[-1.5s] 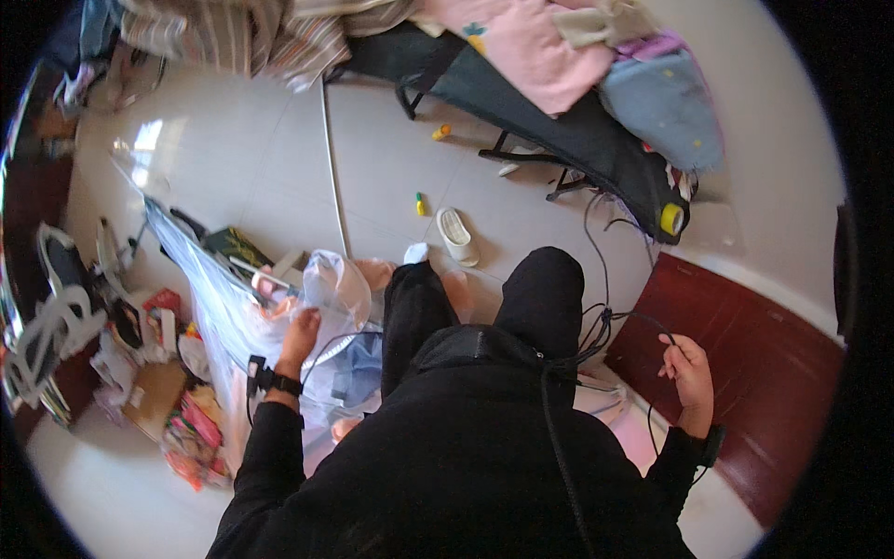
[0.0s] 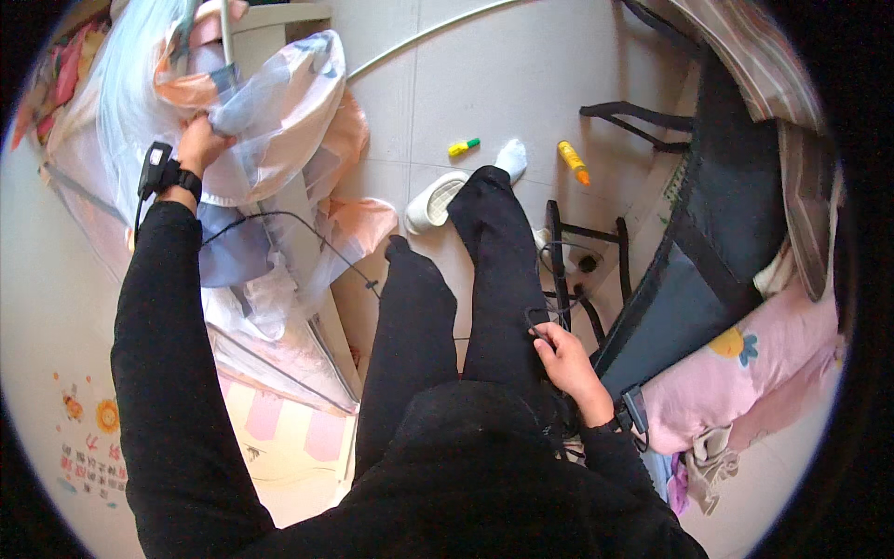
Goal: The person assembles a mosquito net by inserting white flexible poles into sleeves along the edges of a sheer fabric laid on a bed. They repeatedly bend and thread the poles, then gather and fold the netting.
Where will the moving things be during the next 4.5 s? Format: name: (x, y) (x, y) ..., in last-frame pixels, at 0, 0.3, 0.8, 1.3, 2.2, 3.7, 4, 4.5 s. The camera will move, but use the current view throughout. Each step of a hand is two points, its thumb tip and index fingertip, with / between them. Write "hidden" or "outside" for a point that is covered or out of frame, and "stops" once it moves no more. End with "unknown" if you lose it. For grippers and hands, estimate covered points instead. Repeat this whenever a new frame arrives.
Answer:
sheer mosquito net with grey and peach panels: (237, 154) (241, 167) (240, 228) (240, 228) (142, 208) (173, 243) stops
left hand: (233, 141)/(214, 116) (233, 129)/(213, 105) (353, 302)/(345, 288) (329, 309)/(311, 291) (137, 415)/(131, 399) (429, 406)/(435, 398) (413, 407)/(420, 399) (387, 417)/(392, 406)
right hand: (537, 343)/(537, 332) (541, 341)/(540, 330) (516, 351)/(516, 341) (501, 357)/(505, 346) (470, 435)/(474, 425) (392, 405)/(399, 389) (419, 391)/(424, 375) (415, 358)/(416, 330)

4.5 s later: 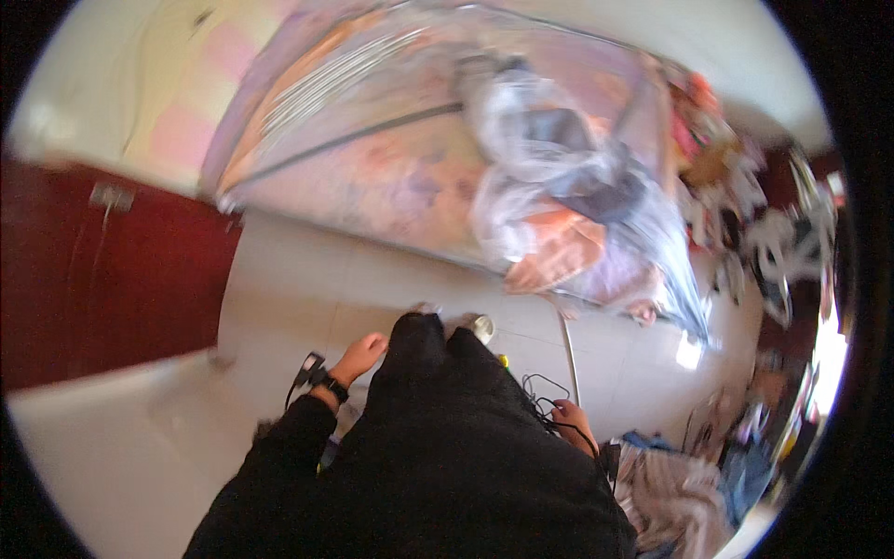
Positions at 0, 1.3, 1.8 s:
left hand: (385, 345)/(384, 344) (375, 334)/(376, 337) (358, 275)/(359, 281)
right hand: (554, 409)/(555, 405) (527, 261)/(545, 234) (516, 196)/(533, 187)

